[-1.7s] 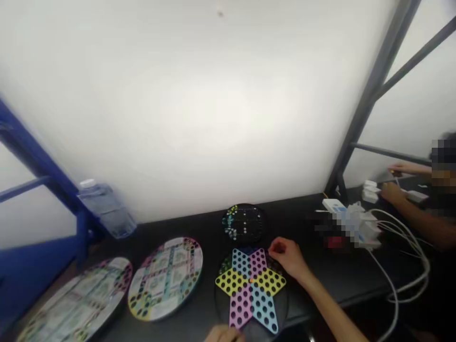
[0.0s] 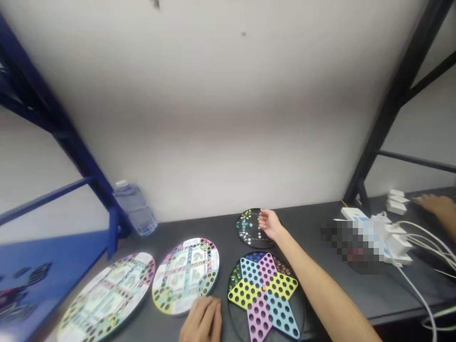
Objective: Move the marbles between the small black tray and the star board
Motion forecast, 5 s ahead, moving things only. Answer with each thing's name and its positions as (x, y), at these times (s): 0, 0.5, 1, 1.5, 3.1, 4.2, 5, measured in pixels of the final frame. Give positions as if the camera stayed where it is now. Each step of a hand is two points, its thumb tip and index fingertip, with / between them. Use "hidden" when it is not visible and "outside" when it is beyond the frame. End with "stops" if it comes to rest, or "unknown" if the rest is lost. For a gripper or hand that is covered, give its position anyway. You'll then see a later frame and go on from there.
handful of blue marbles: (244, 225) (244, 225) (244, 225) (247, 234) (255, 229) hidden (267, 225)
right hand: (259, 211)/(261, 216) (251, 221)/(253, 221) (246, 230)/(254, 234) (247, 237)/(251, 239) (250, 224)/(252, 227) (244, 234)/(240, 230) (264, 212)/(267, 221)

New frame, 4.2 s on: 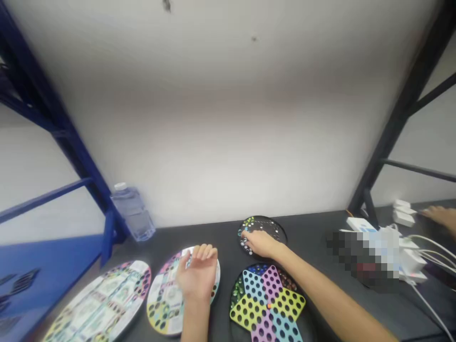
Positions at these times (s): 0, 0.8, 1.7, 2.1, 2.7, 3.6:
handful of blue marbles: hidden (272, 234) (255, 232) (296, 262) hidden hidden
left hand: (192, 251)/(192, 260) (212, 227)/(212, 236) (224, 237)/(225, 243) (231, 256)/(232, 260) (253, 325)/(253, 300) (246, 338)/(254, 333)
right hand: (247, 243)/(243, 239) (269, 221)/(272, 230) (250, 234)/(251, 231) (290, 248)/(292, 257) (292, 282)/(301, 307) (281, 274)/(296, 290)

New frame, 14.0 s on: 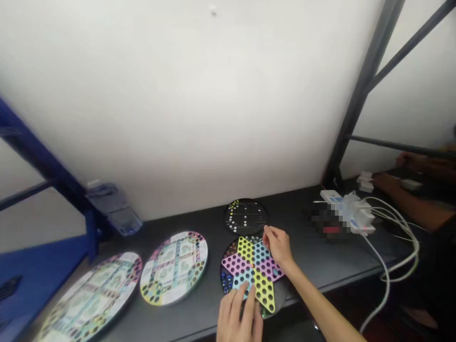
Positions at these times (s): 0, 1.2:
left hand: (252, 302)/(255, 286) (275, 249)/(279, 230)
right hand: (267, 226)/(265, 243) (291, 255)/(289, 251)

